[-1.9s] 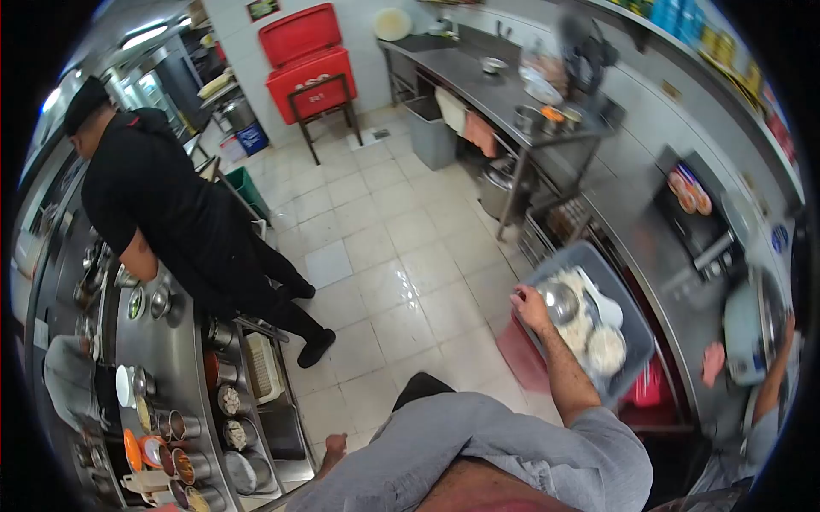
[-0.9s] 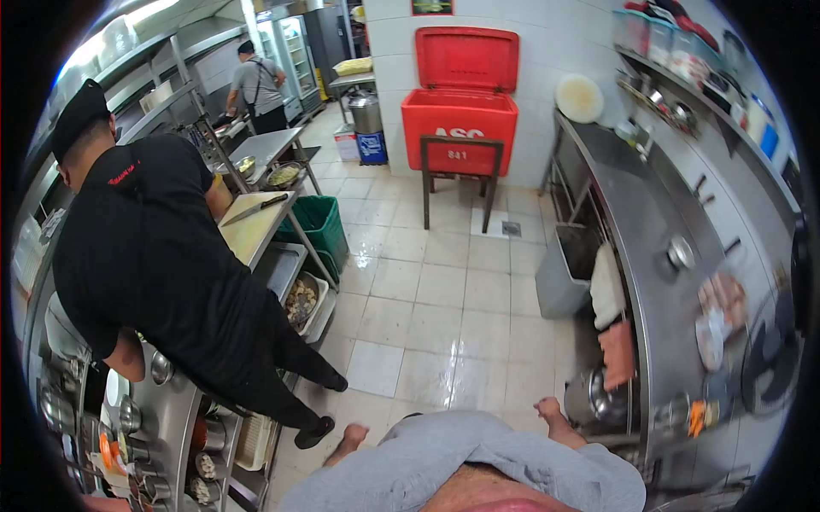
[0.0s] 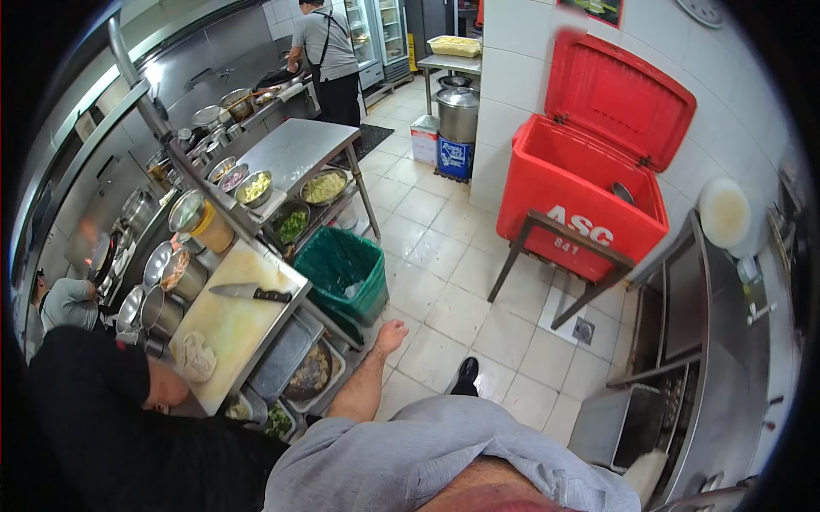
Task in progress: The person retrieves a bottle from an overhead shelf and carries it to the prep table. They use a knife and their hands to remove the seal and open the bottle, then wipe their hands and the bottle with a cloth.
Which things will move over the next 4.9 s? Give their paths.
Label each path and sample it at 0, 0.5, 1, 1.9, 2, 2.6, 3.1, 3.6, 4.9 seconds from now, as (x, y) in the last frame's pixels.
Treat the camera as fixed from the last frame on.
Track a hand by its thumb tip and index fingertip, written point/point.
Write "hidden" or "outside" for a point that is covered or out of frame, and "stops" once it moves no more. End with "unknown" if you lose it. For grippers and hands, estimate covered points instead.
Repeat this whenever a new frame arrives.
left hand: (407, 326)/(401, 320) (379, 340)/(373, 346) (404, 140)/(402, 144) (370, 93)/(370, 97) (374, 82)/(374, 85) (386, 60)/(386, 62) (400, 43)/(401, 45) (438, 17)/(441, 17) outside
right hand: (524, 449)/(527, 447) (482, 206)/(485, 204) (471, 200)/(477, 201) (421, 84)/(424, 84) (425, 81)/(430, 80) (444, 63)/(454, 62) (454, 68)/(459, 68) (455, 63)/(456, 65) (420, 35)/(419, 33)

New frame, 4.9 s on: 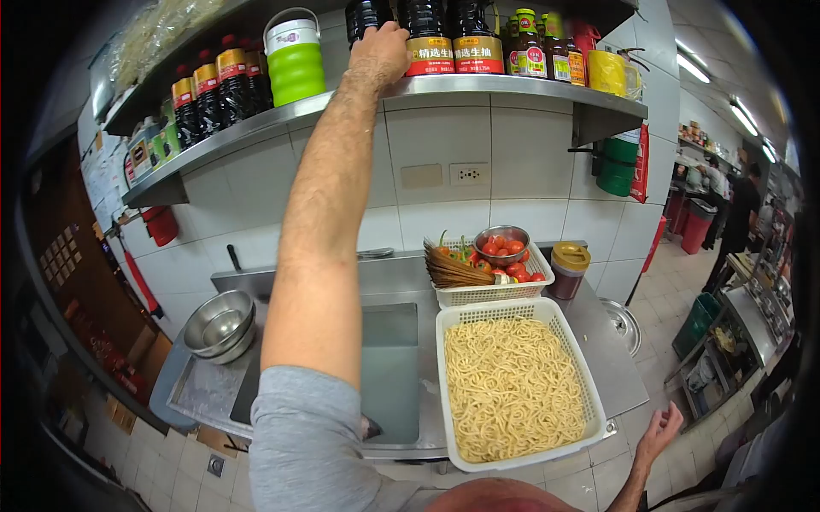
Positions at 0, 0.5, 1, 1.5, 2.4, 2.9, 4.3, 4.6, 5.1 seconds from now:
large dark soy sauce bottle with gold cap: (369, 26) (371, 44) (360, 44) (373, 29) (388, 34) (551, 52) (697, 311) (688, 301) (687, 258)
left hand: (408, 52)/(403, 32) (403, 43)/(400, 35) (368, 33)/(350, 23) (385, 10)/(370, 6) outside unknown
right hand: (658, 415)/(669, 404) (614, 488)/(627, 481) (615, 495)/(627, 488) (610, 502)/(624, 497) outside outside (738, 365)/(739, 364) (728, 311)/(728, 309) (723, 264)/(723, 264)

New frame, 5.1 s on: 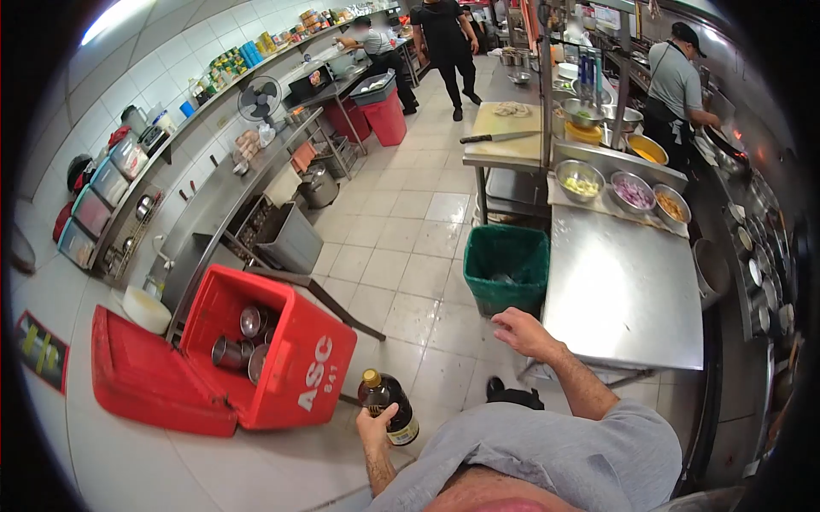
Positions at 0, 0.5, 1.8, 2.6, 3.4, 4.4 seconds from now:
large dark soy sauce bottle with gold cap: (389, 408) (346, 271) (334, 130) (377, 74) (415, 51) (475, 39)
left hand: (396, 406)/(384, 405) (343, 262)/(338, 267) (330, 125)/(330, 130) (378, 72)/(376, 74) (417, 50)/(414, 52) (477, 37)/(474, 39)
right hand: (497, 335)/(495, 323) (408, 188)/(407, 184) (384, 113)/(387, 114) (425, 111)/(429, 113) (456, 87)/(456, 89) (487, 57)/(490, 60)

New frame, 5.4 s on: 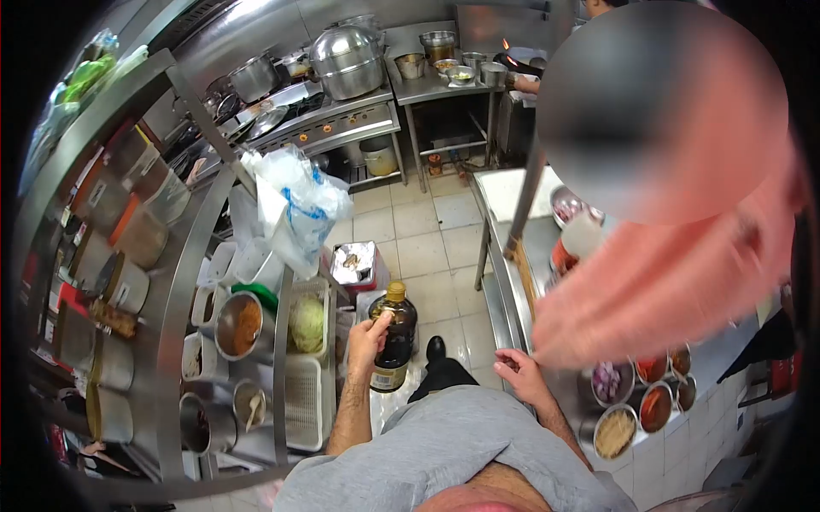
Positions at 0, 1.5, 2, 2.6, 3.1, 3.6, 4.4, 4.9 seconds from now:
large dark soy sauce bottle with gold cap: (392, 337) (312, 159) (269, 169) (222, 188) (158, 224) (132, 253) (118, 297) (118, 297)
left hand: (387, 313)/(385, 330) (309, 148)/(311, 156) (263, 160)/(268, 164) (212, 183)/(217, 183) (153, 216)/(154, 219) (124, 246)/(126, 247) (111, 287)/(114, 293) (113, 285)/(116, 290)
right hand: (496, 367)/(496, 356) (345, 121)/(345, 121) (288, 132)/(286, 134) (227, 163)/(225, 166) (196, 191)/(195, 194) (168, 215)/(167, 218) (136, 266)/(136, 270) (113, 292)/(111, 296)

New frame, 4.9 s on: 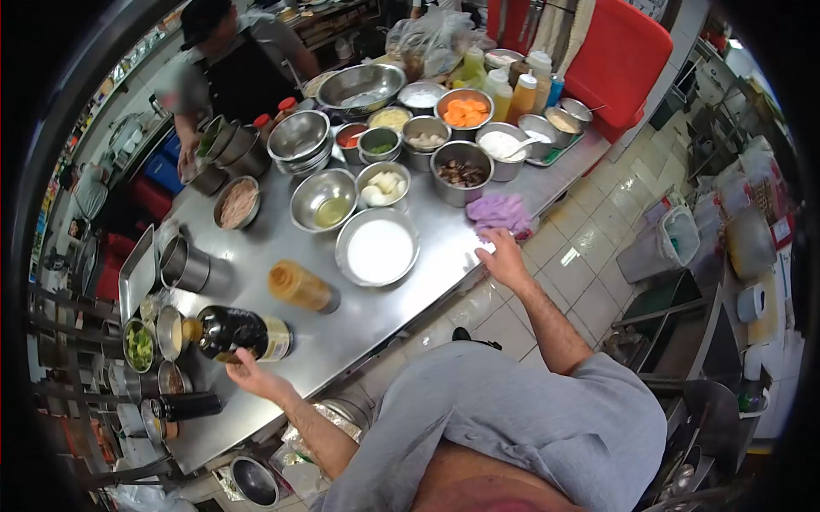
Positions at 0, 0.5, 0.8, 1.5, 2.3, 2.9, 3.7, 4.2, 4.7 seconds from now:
long knife with yellow handle: hidden (455, 77) (455, 77) (439, 75) (428, 75) (444, 5) (334, 379) (319, 374) (273, 317)
left hand: (236, 351)/(231, 349) (254, 364)/(230, 382) (241, 344)/(218, 359) (351, 434)/(340, 452) (368, 364)/(354, 382) (370, 356)/(360, 362) (339, 401)/(315, 388) (300, 396)/(294, 395) (231, 340)/(184, 353)
right hand: (479, 252)/(482, 233) (491, 219)/(498, 199) (512, 127)/(515, 118) (438, 83)/(435, 83) (428, 75)/(432, 73) outside (318, 373)/(315, 346) (418, 396)/(351, 360) (318, 391)/(306, 345)

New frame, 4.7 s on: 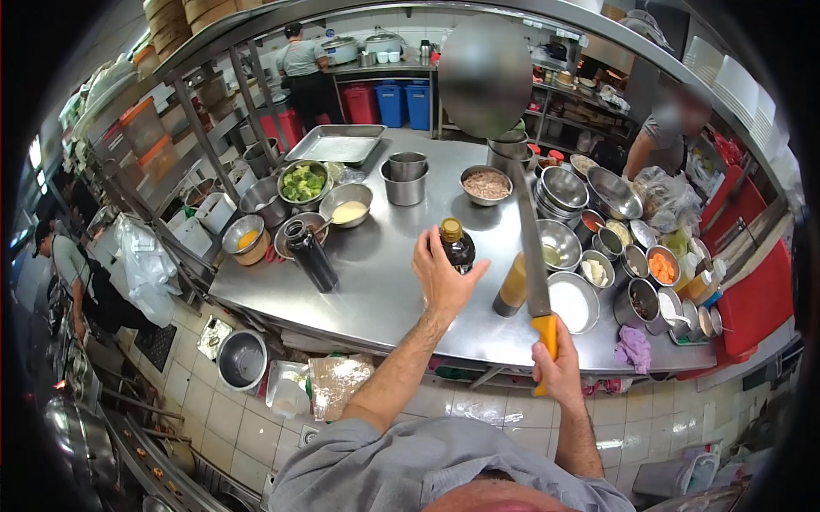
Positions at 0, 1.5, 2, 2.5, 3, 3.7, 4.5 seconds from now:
large dark soy sauce bottle with gold cap: (454, 250) (483, 296) (455, 272) (458, 273) (456, 273) (457, 280) (474, 277)
long knife with yellow handle: (537, 279) (510, 270) (528, 275) (528, 288) (533, 288) (521, 307) (503, 274)
left hand: (480, 261)/(435, 229) (491, 297)/(498, 273) (462, 262)/(462, 236) (467, 255)/(475, 233) (469, 260)/(456, 230) (473, 310)/(440, 283) (490, 279)/(463, 249)
right hand: (534, 347)/(548, 314) (536, 342)/(541, 303) (536, 354)/(546, 316) (539, 366)/(549, 332) (544, 367)/(553, 331) (532, 370)/(545, 334) (523, 335)/(532, 293)

